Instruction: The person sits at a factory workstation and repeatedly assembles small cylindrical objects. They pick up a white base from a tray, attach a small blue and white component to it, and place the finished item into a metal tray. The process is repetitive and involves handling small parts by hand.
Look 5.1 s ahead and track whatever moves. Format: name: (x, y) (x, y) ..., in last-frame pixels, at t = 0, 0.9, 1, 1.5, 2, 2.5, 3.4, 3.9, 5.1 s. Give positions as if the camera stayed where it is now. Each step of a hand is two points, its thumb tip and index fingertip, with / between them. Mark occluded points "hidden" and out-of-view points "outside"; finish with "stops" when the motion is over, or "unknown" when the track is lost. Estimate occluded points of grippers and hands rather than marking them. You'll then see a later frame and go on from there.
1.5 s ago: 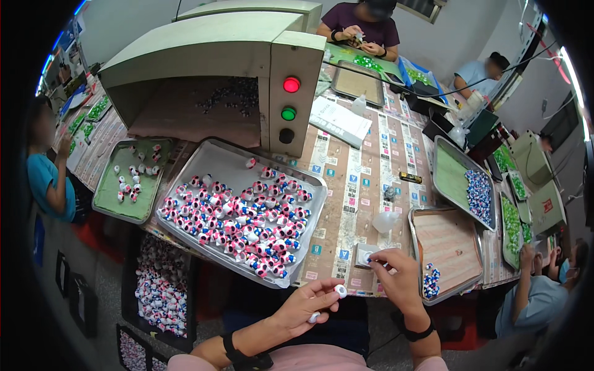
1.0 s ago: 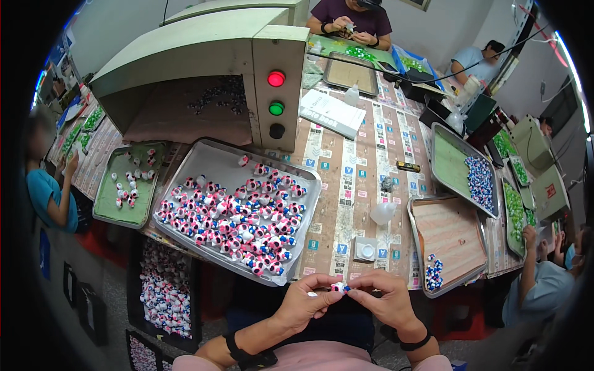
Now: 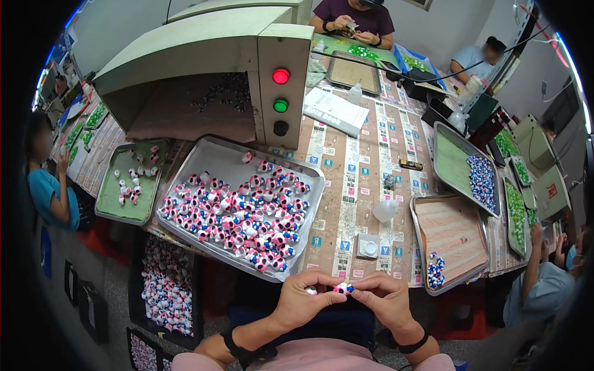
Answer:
white and pink base: (247, 158) (247, 158) (247, 158) (251, 189) (259, 233) (343, 288) (340, 284) (345, 288) hidden
small blue and white component: hidden hidden hidden hidden hidden hidden (372, 254) (354, 288) hidden
white and pink base: (311, 290) hidden hidden hidden (231, 267) (317, 315) (317, 315) (320, 299) (231, 241)
white and pink base: hidden hidden hidden hidden hidden hidden hidden (319, 316) (242, 264)
left hand: (344, 297)/(342, 282) (238, 223)/(236, 211) (234, 218)/(232, 206) (244, 164)/(245, 147) (249, 228)/(260, 223) (335, 291)/(347, 282) (336, 290)/(345, 276) (342, 296)/(348, 280) (250, 240)/(244, 220)
right hand: (354, 294)/(353, 284) (393, 277)/(394, 270) (393, 278)/(393, 271) (412, 277)/(413, 270) (436, 261)/(436, 254) (412, 274)/(411, 264) (375, 259)/(376, 252) (357, 294)/(357, 284) (440, 261)/(438, 253)

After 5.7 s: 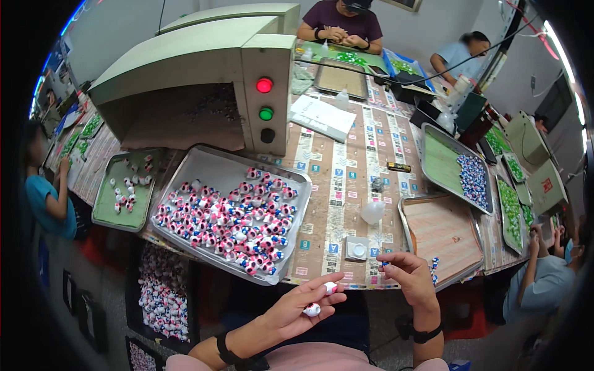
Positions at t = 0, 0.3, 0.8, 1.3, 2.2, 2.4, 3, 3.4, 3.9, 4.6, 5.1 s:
white and pink base: (329, 288) (329, 290) (322, 294) (328, 288) (325, 299) (296, 275) hidden hidden hidden hidden hidden
small blue and white component: (384, 264) (374, 255) (362, 251) (344, 285) (334, 297) (308, 275) hidden hidden hidden hidden hidden
white and pink base: (312, 310) (311, 313) (304, 317) (310, 314) hidden hidden hidden (295, 288) (313, 294) stops
left hand: (321, 287)/(338, 276) (321, 289)/(334, 279) (322, 292)/(330, 285) (325, 290)/(331, 280) (322, 302)/(328, 290) (300, 281)/(299, 265) (238, 236)/(235, 219) (295, 298)/(294, 282) (307, 290)/(319, 285) (308, 292)/(320, 285) (310, 295)/(322, 286)
right hand: (386, 267)/(383, 258) (373, 260)/(373, 251) (366, 254)/(365, 248) (349, 289)/(348, 278) (337, 305)/(334, 291) (347, 297)/(346, 278) (444, 263)/(445, 255) (436, 260)/(435, 254) (431, 255)/(430, 248) (380, 269)/(376, 261) (378, 261)/(373, 254)

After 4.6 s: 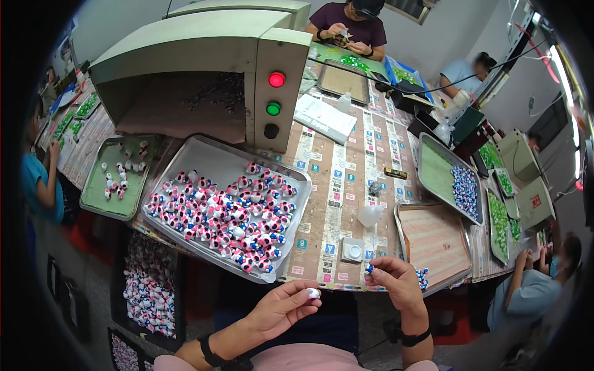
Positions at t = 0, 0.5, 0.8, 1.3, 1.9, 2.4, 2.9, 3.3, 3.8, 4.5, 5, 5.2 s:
small blue and white component: (369, 268) (370, 261) (369, 254) (358, 252) (338, 287) (330, 300) (320, 303) hidden hidden hidden hidden hidden
handful of white and pink bases: (115, 188) (115, 188) (115, 188) (115, 188) (115, 188) (115, 188) (115, 188) (115, 188) hidden hidden (136, 211) (174, 240)
left hand: (304, 292)/(315, 285) (305, 295)/(317, 287) (309, 301)/(318, 286) (311, 298)/(318, 287) (318, 298)/(321, 284) (321, 307)/(319, 293) (313, 308)/(309, 297) (230, 222)/(226, 213) (137, 180)/(116, 160) (119, 169)/(119, 167) (130, 192)/(143, 181) (199, 233)/(222, 231)
right hand: (375, 272)/(371, 263) (374, 264)/(368, 256) (371, 259)/(370, 249) (362, 255)/(362, 247) (340, 291)/(341, 280) (333, 305)/(333, 295) (323, 310)/(323, 299) (316, 296)/(313, 287) (327, 308)/(323, 302) (323, 316)/(319, 309) (426, 277)/(428, 271) (431, 277)/(432, 270)

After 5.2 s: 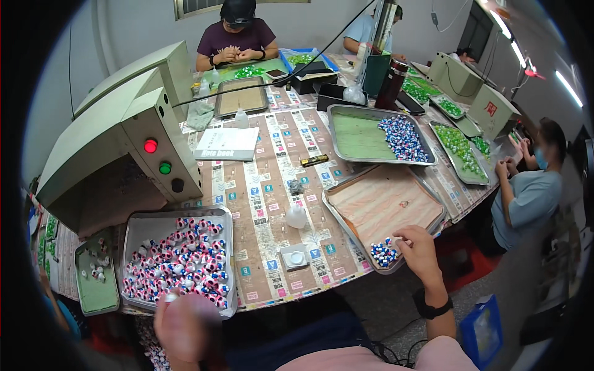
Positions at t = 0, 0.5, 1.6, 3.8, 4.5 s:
handful of white and pink bases: (151, 310) (284, 322) (284, 329) (256, 332) (277, 331)
small blue and white component: hidden (376, 249) (301, 254) hidden hidden
left hand: (161, 296)/(173, 288) (277, 302)/(292, 298) (281, 310)/(295, 308) (244, 306)/(259, 310) (272, 312)/(289, 304)
right hand: (400, 243)/(398, 235) (375, 254)/(373, 245) (307, 257)/(305, 251) (377, 244)/(376, 238) (337, 265)/(331, 255)

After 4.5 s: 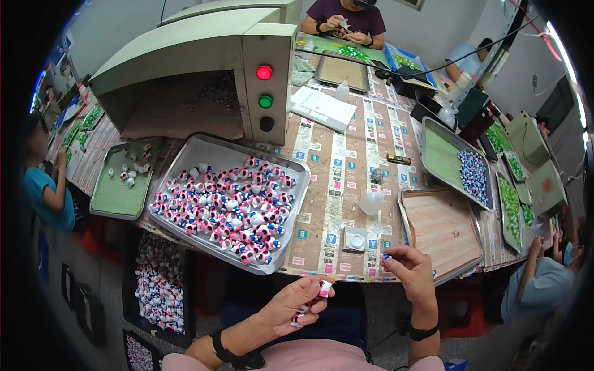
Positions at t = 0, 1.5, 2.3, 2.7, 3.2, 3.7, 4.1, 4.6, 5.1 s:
handful of white and pink bases: (309, 304) (304, 293) (214, 218) (233, 240) (295, 302) (299, 308) (294, 314) (296, 309) hidden
small blue and white component: (386, 257) (332, 288) hidden hidden hidden hidden hidden hidden hidden
small blue and white component: hidden hidden hidden hidden (405, 253) (377, 257) (364, 238) (359, 241) (337, 281)
white and pink base: hidden hidden hidden hidden (311, 282) (314, 292) (312, 293) (321, 283) (328, 284)
left hand: (315, 284)/(331, 282) (327, 298)/(327, 284) (229, 220)/(223, 206) (242, 246)/(244, 232) (301, 276)/(324, 273) (309, 288)/(324, 285) (312, 291)/(325, 286) (318, 285)/(326, 277) (324, 290)/(328, 277)
right hand: (388, 262)/(386, 251) (338, 292)/(334, 282) (429, 259)/(431, 252) (431, 251)/(432, 245) (407, 255)/(407, 247) (379, 261)/(378, 250) (368, 242)/(365, 235) (365, 245)/(363, 238) (341, 286)/(339, 276)

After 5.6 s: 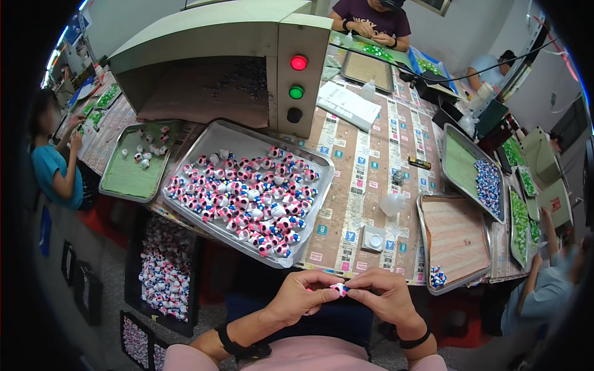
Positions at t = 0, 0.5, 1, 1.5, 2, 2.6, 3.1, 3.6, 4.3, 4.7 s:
handful of white and pink bases: hidden hidden (278, 290) (334, 300) (327, 294) (324, 291) (324, 289) (321, 293) hidden hidden
small blue and white component: hidden hidden hidden (419, 272) (388, 246) (379, 240) (355, 284) (350, 291) hidden hidden
white and pink base: hidden hidden hidden (338, 293) (335, 294) (338, 289) (344, 287) (342, 293) (271, 208) hidden
left hand: (337, 292)/(341, 281) (259, 204)/(255, 188) (277, 251)/(293, 252) (331, 287)/(347, 281) (325, 292)/(339, 284) (330, 291)/(342, 280) (336, 291)/(345, 278) (338, 296)/(344, 283) (271, 211)/(269, 200) (253, 180)/(254, 170)
right hand: (351, 293)/(349, 281) (418, 268)/(420, 259) (439, 273)/(440, 264) (417, 275)/(419, 267) (390, 251)/(391, 243) (384, 244)/(383, 238) (360, 288)/(360, 276) (353, 294)/(352, 284) (419, 273)/(419, 266) (437, 273)/(436, 267)

